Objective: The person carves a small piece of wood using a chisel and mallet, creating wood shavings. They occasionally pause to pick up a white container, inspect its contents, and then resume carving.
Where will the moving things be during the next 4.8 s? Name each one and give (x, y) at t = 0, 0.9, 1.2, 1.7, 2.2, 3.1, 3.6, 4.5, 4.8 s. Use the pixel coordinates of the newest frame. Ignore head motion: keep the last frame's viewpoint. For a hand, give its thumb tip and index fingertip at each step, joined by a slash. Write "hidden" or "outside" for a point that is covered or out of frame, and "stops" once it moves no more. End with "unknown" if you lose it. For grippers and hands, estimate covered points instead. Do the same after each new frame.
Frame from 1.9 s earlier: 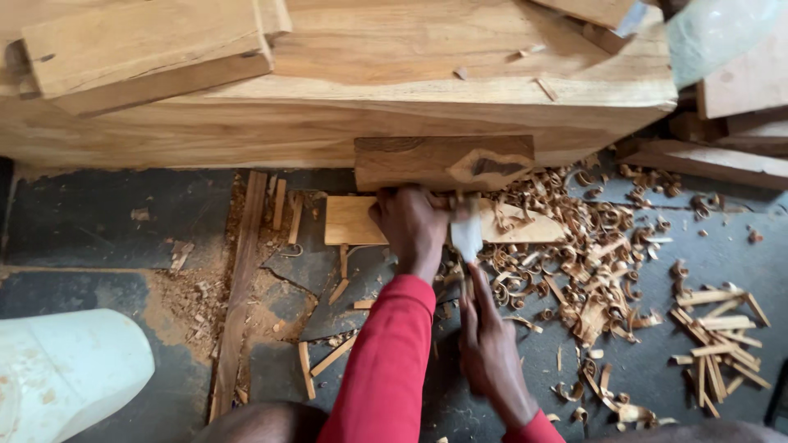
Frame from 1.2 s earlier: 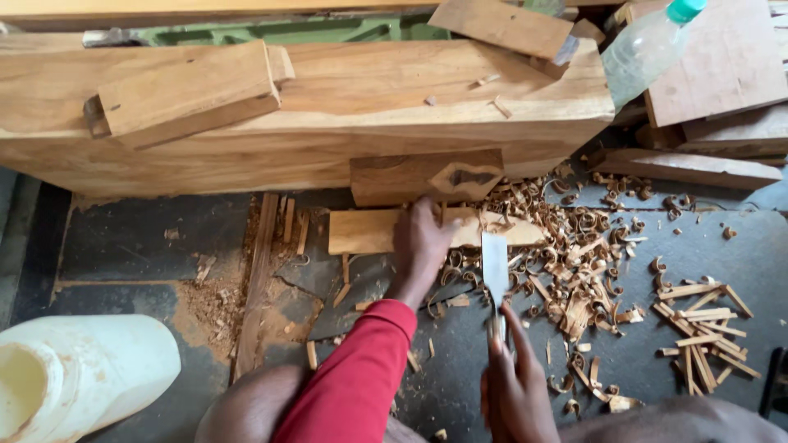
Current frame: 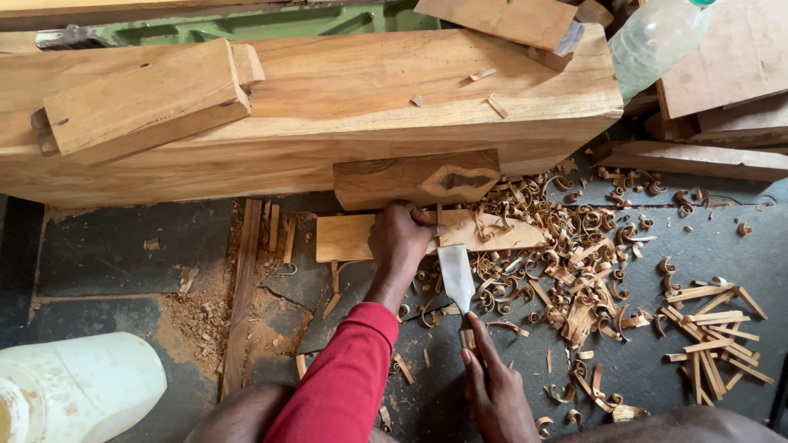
wide chisel with wooden handle: (465, 320) (449, 274) (467, 287) (521, 326) (477, 314) (467, 318) (464, 296) (501, 324) (500, 320)
left hand: (445, 227)/(427, 230) (437, 220)/(415, 223) (424, 223)/(420, 221) (424, 225)/(424, 223) (433, 223)/(432, 225) (454, 275)/(408, 217) (457, 253)/(426, 248) (435, 222)/(424, 217) (438, 223)/(431, 219)
right hand: (466, 352)/(475, 310) (448, 300)/(459, 262) (466, 301)/(479, 263) (521, 351)/(527, 315) (474, 347)/(485, 304) (463, 346)/(475, 304) (458, 324)/(471, 284) (497, 347)/(509, 315) (492, 346)/(507, 315)

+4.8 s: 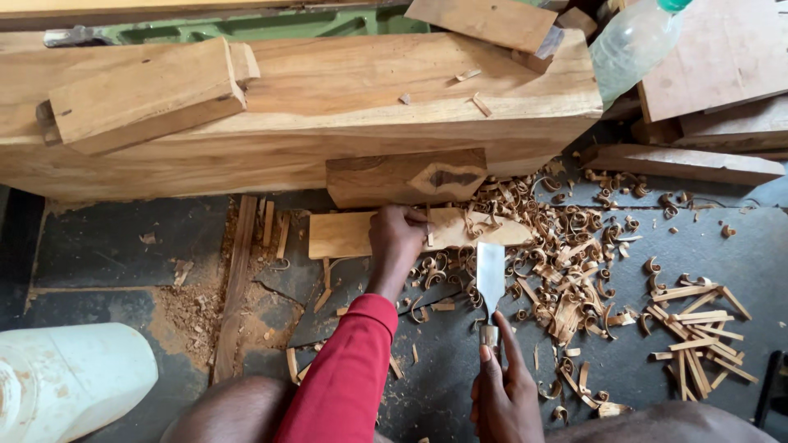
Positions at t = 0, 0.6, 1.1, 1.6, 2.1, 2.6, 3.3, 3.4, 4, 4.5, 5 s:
wide chisel with wooden handle: (490, 320) (464, 294) (464, 295) (459, 312) (457, 315) (456, 304) (449, 271) (468, 275) (479, 310) stops
small wooden peg: (428, 224) (425, 222) (427, 219) (426, 219) (429, 222) (429, 222) (428, 222) (421, 221) (493, 310) hidden hidden
short wooden stick: (292, 365) (292, 365) (292, 365) (292, 365) (292, 365) (292, 365) (292, 365) (292, 365) (292, 365) (292, 365) (321, 345)
left hand: (431, 226)/(424, 222) (425, 218)/(417, 222) (431, 230)/(420, 225) (432, 225)/(415, 226) (444, 263)/(411, 224) (453, 260)/(429, 256) (441, 220)/(427, 224) (430, 216)/(420, 217) (480, 303)/(471, 293) (496, 415)/(498, 376) (318, 350)/(309, 347)
right hand: (482, 345)/(498, 316) (457, 334)/(477, 282) (462, 338)/(479, 283) (457, 355)/(470, 303) (456, 354)/(469, 305) (452, 341)/(466, 294) (447, 303)/(462, 264) (460, 309)/(478, 270) (506, 329)/(511, 285) (579, 370)/(571, 355) (539, 373)/(541, 338)

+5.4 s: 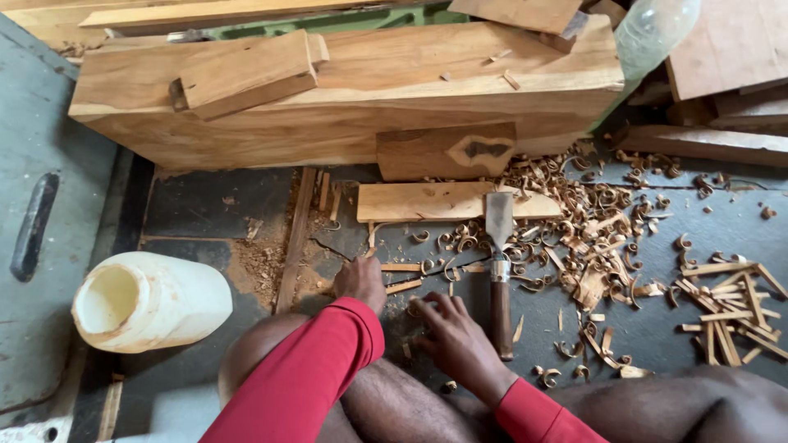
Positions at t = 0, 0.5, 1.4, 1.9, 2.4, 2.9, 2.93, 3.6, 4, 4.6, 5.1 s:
small wooden peg: (404, 287) (404, 287) hidden hidden hidden hidden hidden (549, 298) (540, 263) (517, 229) (507, 241)
short wooden stick: (385, 271) (411, 253) (445, 211) (387, 150) (315, 224) stops
left hand: (372, 277)/(373, 280) (411, 265)/(415, 247) (442, 210)/(456, 194) (387, 164)/(387, 148) (305, 242)/(272, 210) (334, 288)/(329, 255) (329, 267)/(326, 237) (379, 187)/(370, 169) (442, 208)/(425, 193) (521, 224)/(520, 203) (289, 215)/(238, 196)
right hand: (421, 345)/(414, 311) (425, 383)/(404, 361) (422, 299)/(411, 271) (421, 295)/(406, 269) (552, 300)/(546, 276) (567, 325)/(564, 312) (567, 323)/(564, 311) (556, 281)/(553, 262) (541, 283)/(531, 275) (523, 260)/(506, 250) (519, 263)/(504, 252)

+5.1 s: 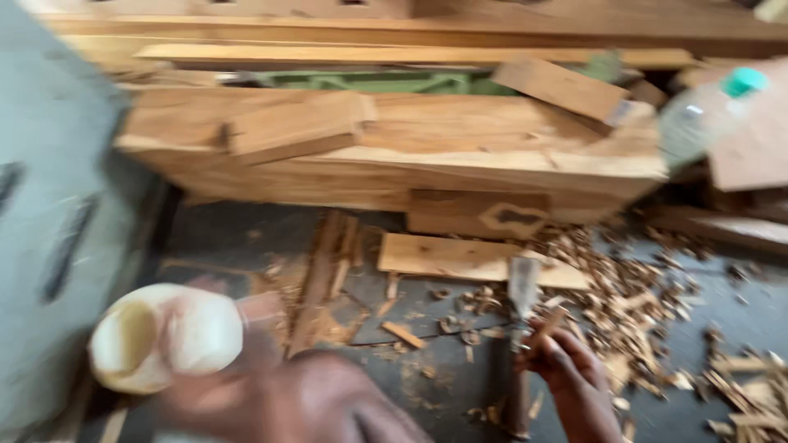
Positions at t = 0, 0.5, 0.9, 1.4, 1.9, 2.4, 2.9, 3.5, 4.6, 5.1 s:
wide chisel with wooden handle: (521, 338) (521, 338) (521, 338) (521, 338) (521, 338) (521, 338) (526, 350) (594, 376) (512, 366) (511, 370)
white plastic jar: (166, 335) (224, 341) (230, 335) (201, 315) stops
small wooden peg: (545, 330) (556, 336) (553, 337) (550, 334) (544, 334) (524, 332) (484, 261) (483, 263) (486, 261) (491, 261)
left hand: (329, 305)/(279, 286) (245, 376)/(197, 368) (275, 366)/(212, 370) (209, 355)/(164, 337) (510, 336)/(512, 292) (506, 330)/(513, 330) (495, 275)/(476, 262) (491, 268)/(474, 264) (494, 268)/(484, 260) (496, 269)/(482, 262)
right hand: (552, 346)/(535, 330) (560, 350)/(545, 329) (558, 351)/(544, 333) (555, 350)/(541, 339) (554, 360)/(540, 340) (560, 355)/(559, 339) (507, 409)/(541, 374) (559, 439)/(577, 401) (511, 417)/(530, 375) (507, 419)/(528, 375)

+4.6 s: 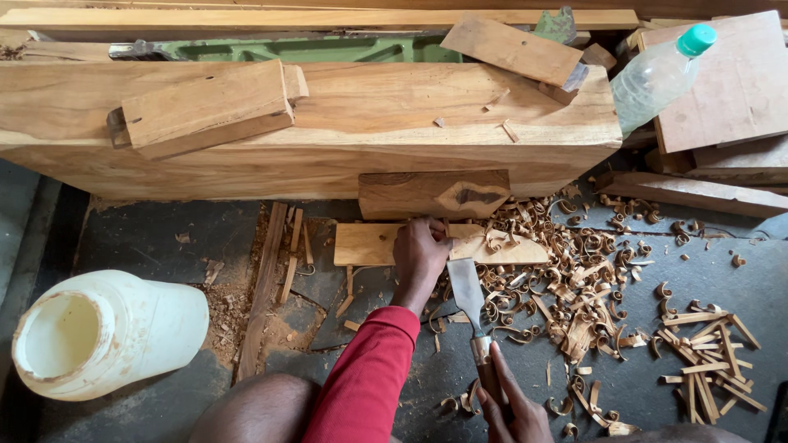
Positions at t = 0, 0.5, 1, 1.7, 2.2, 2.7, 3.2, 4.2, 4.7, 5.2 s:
wide chisel with wooden handle: (479, 338) (478, 341) (476, 334) (465, 294) (503, 338) (480, 343) (474, 330) (544, 302) (507, 321) (486, 335)
left hand: (455, 240)/(444, 232) (458, 242)/(443, 235) (471, 282)/(408, 223) (457, 256)/(405, 221) (455, 241)/(443, 239) (458, 250)/(438, 243) (469, 288)/(434, 269) (455, 246)/(437, 241) (457, 241)/(443, 239) (454, 243)/(435, 245)
right hand: (482, 389)/(496, 344) (477, 390)/(494, 345) (474, 381)/(493, 337) (460, 335)/(485, 296) (498, 382)/(518, 339) (477, 389)/(495, 343) (472, 376)/(491, 328) (526, 351)/(555, 306) (503, 367)/(524, 325) (485, 381)/(500, 335)

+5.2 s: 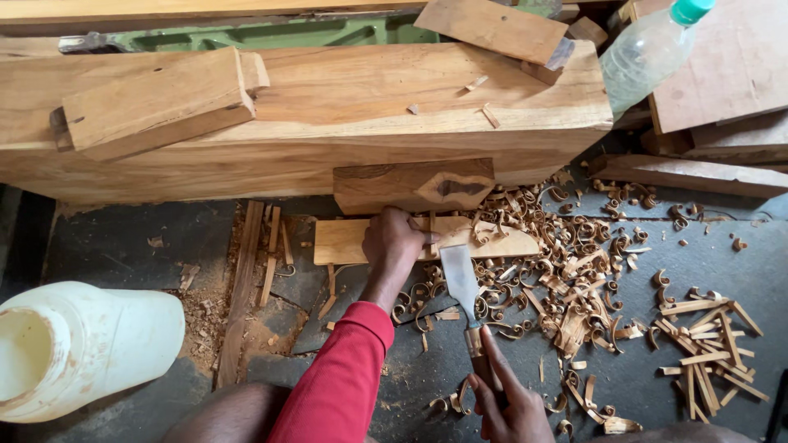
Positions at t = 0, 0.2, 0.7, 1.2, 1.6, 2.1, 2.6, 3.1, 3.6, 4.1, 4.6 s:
wide chisel with wooden handle: (473, 330) (467, 331) (462, 333) (454, 310) (448, 285) (509, 312) (467, 327) (465, 330) (464, 327) stops
left hand: (438, 236)/(417, 239) (440, 235)/(418, 238) (448, 265)/(406, 226) (442, 246)/(415, 246) (435, 216)/(418, 216) (426, 261)/(415, 255) (416, 237)/(438, 227) (423, 248)/(434, 225) (426, 252)/(431, 227) (412, 251)/(432, 226) (452, 264)/(405, 211)
right hand: (471, 378)/(486, 329) (470, 380)/(482, 332) (463, 380)/(478, 329) (450, 350)/(469, 302) (443, 319)/(464, 276) (484, 343)/(513, 298) (464, 368)/(482, 322) (463, 371)/(478, 326) (462, 371)/(477, 325) (459, 372)/(472, 325) (459, 362)/(474, 314)

